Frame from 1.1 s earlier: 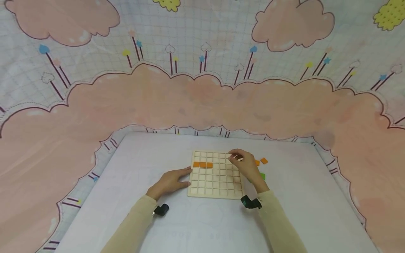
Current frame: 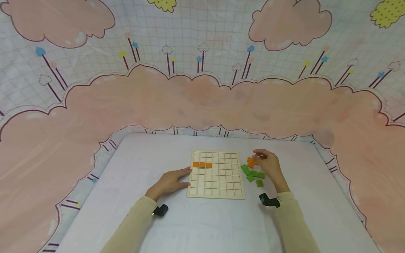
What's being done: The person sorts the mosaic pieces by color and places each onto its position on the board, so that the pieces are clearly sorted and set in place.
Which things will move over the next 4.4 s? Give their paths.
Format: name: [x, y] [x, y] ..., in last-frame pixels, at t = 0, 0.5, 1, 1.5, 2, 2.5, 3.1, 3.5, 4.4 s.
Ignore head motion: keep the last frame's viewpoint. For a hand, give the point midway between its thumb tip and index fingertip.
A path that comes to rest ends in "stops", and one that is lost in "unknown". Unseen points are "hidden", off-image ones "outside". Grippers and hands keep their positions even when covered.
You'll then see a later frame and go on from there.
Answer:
right hand: [250, 154] [258, 153] [262, 156] [263, 159] [262, 161] [260, 162] [261, 162] [262, 163] [255, 161]

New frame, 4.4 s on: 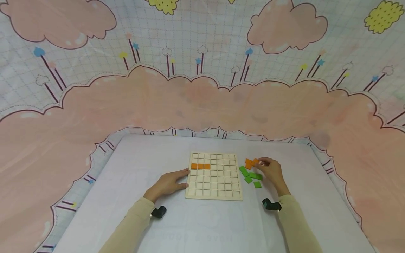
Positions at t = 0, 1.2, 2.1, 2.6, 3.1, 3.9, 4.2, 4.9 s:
orange square mosaic tile: [256, 162] [235, 161] [220, 163] [216, 165] stops
right hand: [253, 162] [231, 163] [216, 165] [212, 166] stops

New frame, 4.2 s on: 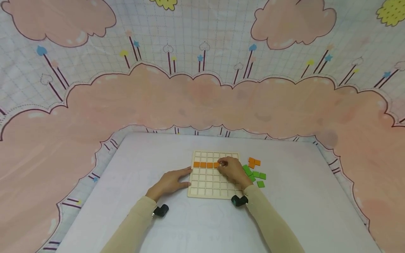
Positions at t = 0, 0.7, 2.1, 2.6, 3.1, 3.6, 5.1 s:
right hand: [213, 165] [214, 164] [232, 161] [242, 161] [252, 162] [257, 162] [256, 163]

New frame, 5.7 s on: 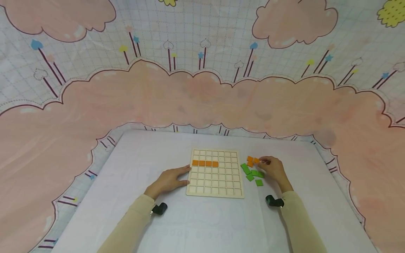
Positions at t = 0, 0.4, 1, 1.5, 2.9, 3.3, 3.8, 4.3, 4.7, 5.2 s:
orange square mosaic tile: [256, 161] [254, 160] [249, 160] [240, 161] [224, 163] stops
right hand: [254, 162] [253, 161] [246, 162] [239, 162] [222, 164] [220, 164] [219, 165] [219, 164] [219, 165] [222, 162]

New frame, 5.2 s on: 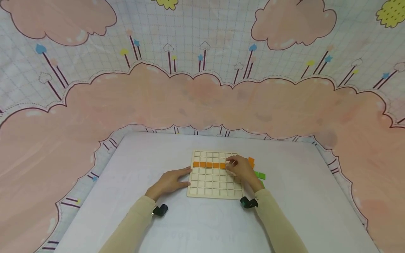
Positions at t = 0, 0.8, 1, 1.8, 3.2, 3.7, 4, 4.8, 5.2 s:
orange square mosaic tile: [252, 166] [252, 166] [252, 166] hidden [251, 165] [251, 165] [252, 165] [246, 165] [240, 167]
right hand: [222, 163] [233, 161] [237, 161] [247, 161] [250, 165] [249, 166] [250, 166] [245, 167] [237, 167]

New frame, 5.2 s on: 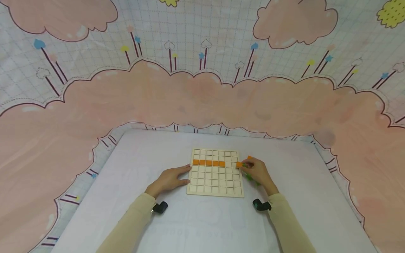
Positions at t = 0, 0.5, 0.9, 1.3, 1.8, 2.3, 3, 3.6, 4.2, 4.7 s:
orange square mosaic tile: [239, 165] [233, 164] [231, 164] stops
right hand: [237, 166] [231, 165] [228, 164] [227, 164] [227, 165] [229, 162] [238, 160] [249, 159] stops

